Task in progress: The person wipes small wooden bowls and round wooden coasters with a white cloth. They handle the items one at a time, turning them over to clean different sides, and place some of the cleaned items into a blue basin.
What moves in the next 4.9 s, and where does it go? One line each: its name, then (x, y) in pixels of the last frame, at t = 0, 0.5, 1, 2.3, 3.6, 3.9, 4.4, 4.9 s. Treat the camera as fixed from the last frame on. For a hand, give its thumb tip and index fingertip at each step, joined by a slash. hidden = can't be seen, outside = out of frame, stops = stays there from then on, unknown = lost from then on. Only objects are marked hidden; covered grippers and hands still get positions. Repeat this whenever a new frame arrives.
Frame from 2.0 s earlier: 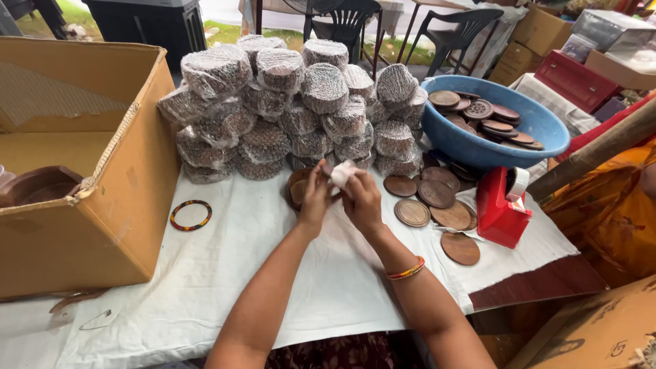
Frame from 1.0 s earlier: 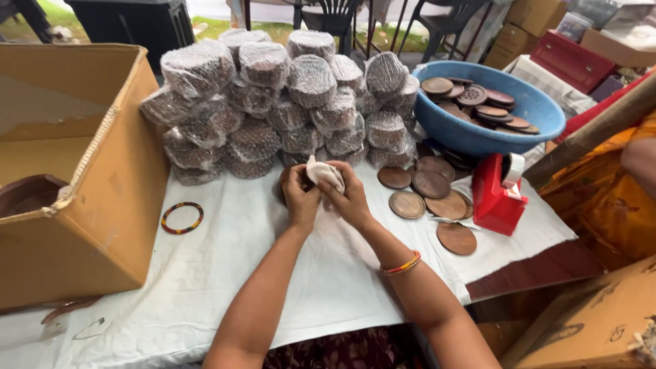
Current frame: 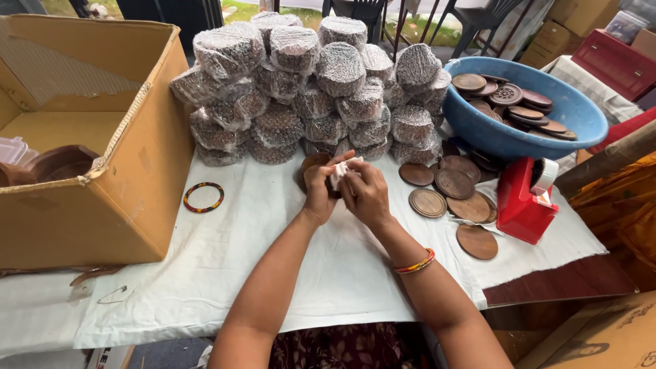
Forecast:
white cloth: (342, 171) (331, 185) (354, 181) (336, 169) (361, 175) (347, 159) (351, 161) (362, 163)
dark round wooden coaster: (333, 184) (336, 171) (341, 177) (332, 170) (340, 174) (334, 180) (332, 171) (335, 173)
left hand: (331, 166)/(351, 153) (324, 163)/(336, 160) (345, 172)/(341, 160) (325, 156)/(336, 158) (322, 155)/(338, 149) (326, 160)/(341, 161) (314, 156)/(340, 151) (316, 155)/(340, 152)
right hand: (342, 181)/(345, 173) (334, 197)/(335, 188) (360, 183)/(360, 172) (336, 168)/(337, 161) (343, 195)/(348, 187) (342, 178)/(339, 162) (341, 185)/(339, 168) (345, 184)/(348, 172)

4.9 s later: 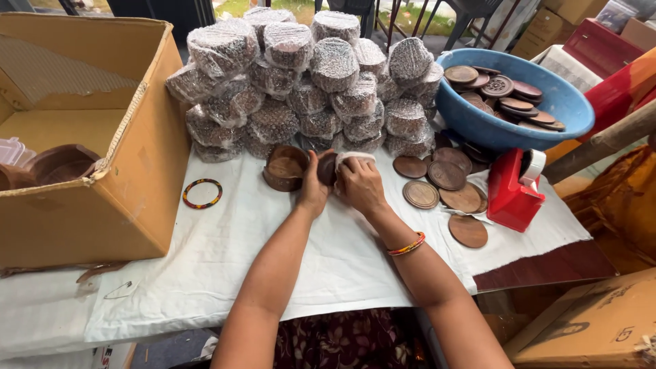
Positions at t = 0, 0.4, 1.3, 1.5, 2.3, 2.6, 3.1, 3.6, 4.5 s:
white cloth: (355, 159) (343, 155) (337, 167) (343, 151) (337, 151) (334, 155) (355, 151) (347, 170) (353, 172)
left hand: (308, 152)/(332, 149) (322, 157)/(334, 152) (311, 155)/(324, 147) (318, 157)/(328, 151) (320, 156)/(334, 152) (317, 157)/(329, 148) (319, 158)/(332, 151) (335, 161)/(342, 154) (333, 162)/(331, 156)
right hand: (338, 180)/(341, 168) (332, 184)/(330, 169) (326, 193)/(325, 184) (327, 179)/(328, 165) (329, 185)/(326, 169) (333, 190)/(324, 176) (347, 175)/(343, 163) (345, 161)/(347, 149) (352, 158)/(351, 153)

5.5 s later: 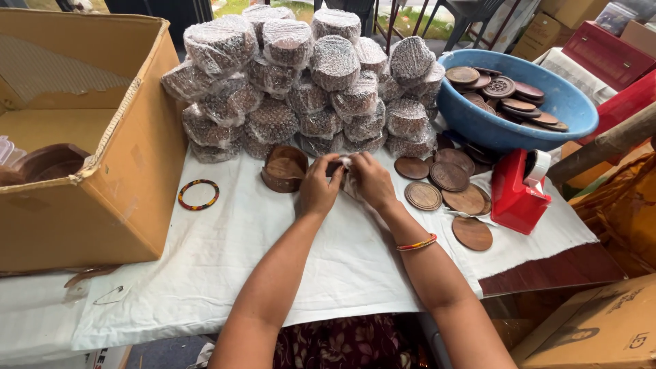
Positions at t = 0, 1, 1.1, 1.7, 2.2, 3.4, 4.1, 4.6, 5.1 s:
white cloth: (348, 172) (353, 173) (352, 180) (354, 174) (347, 139) (343, 153) (352, 162) (346, 156) (347, 155)
left hand: (341, 166)/(336, 155) (342, 166)/(335, 158) (340, 162)/(333, 157) (342, 170)/(336, 164) (336, 158)/(338, 152) (328, 165)/(333, 152) (322, 161)/(323, 154) stops
right hand: (352, 168)/(350, 157) (352, 161)/(352, 155) (351, 162)/(347, 161) (354, 164)/(352, 155) (339, 170)/(342, 144) (341, 182)/(337, 162) (343, 182)/(345, 177) (342, 179)/(335, 165) (341, 173)/(335, 162)

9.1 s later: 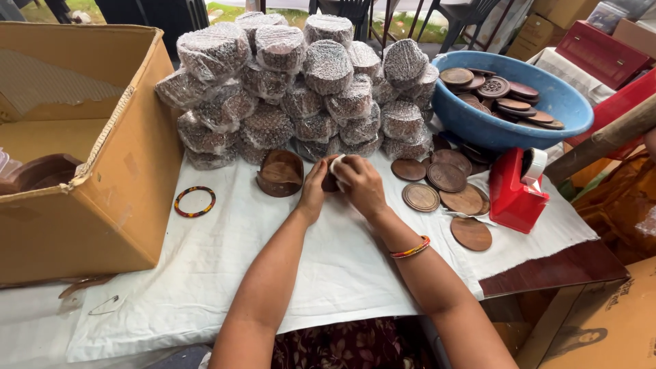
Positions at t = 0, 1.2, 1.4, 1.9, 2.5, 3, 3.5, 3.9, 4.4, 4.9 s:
white cloth: (337, 164) (333, 178) (337, 172) (347, 159) (331, 186) (349, 165) (347, 154) (336, 160) stops
dark round wooden coaster: (331, 175) (329, 172) (327, 174) (328, 176) (323, 172) (333, 172) (335, 171) (330, 171) (324, 170) (318, 170)
left hand: (322, 160)/(338, 154) (320, 160)/(324, 150) (311, 158)/(324, 153) (318, 159)/(334, 156) (299, 157)/(321, 152) (341, 178)/(336, 157) (333, 165)/(331, 155) (312, 155)/(334, 155) (302, 156)/(330, 151) (302, 155)/(319, 148)
right hand: (339, 177)/(336, 165) (328, 198)/(325, 187) (332, 193)/(338, 186) (336, 186)/(328, 170) (331, 195)/(332, 189) (350, 163)/(350, 149) (348, 168)/(344, 150) (335, 180)/(326, 165) (333, 184)/(320, 168) (332, 187)/(320, 173)

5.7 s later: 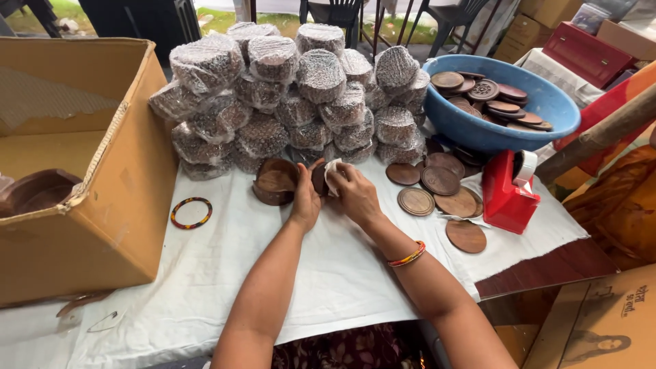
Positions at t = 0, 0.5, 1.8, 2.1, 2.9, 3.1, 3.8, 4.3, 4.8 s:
white cloth: (333, 173) (336, 171) hidden hidden (333, 185) (340, 171) (343, 171) (358, 166) (332, 186)
dark round wooden coaster: (321, 179) (324, 183) (314, 181) (313, 184) (337, 203) (342, 207) (341, 207) (343, 207) hidden
light wooden coaster with ringed rim: (416, 201) (416, 201) (416, 201) (412, 203) (334, 169) (327, 174) (331, 179) (342, 185) (338, 172)
left hand: (296, 165)/(324, 158) (311, 168)/(326, 162) (332, 177)/(316, 166) (330, 180)/(315, 171) (306, 165)/(341, 165) (308, 166)/(332, 160) (319, 166)/(337, 153) (345, 177)/(349, 167) (315, 165)/(344, 162)
right hand: (335, 188)/(330, 172) (333, 180)/(334, 163) (391, 212)/(412, 193) (400, 212)/(411, 185) (336, 202)/(326, 186) (340, 195)/(331, 177) (336, 190)/(334, 170) (348, 170)/(348, 156) (333, 196)/(327, 176)

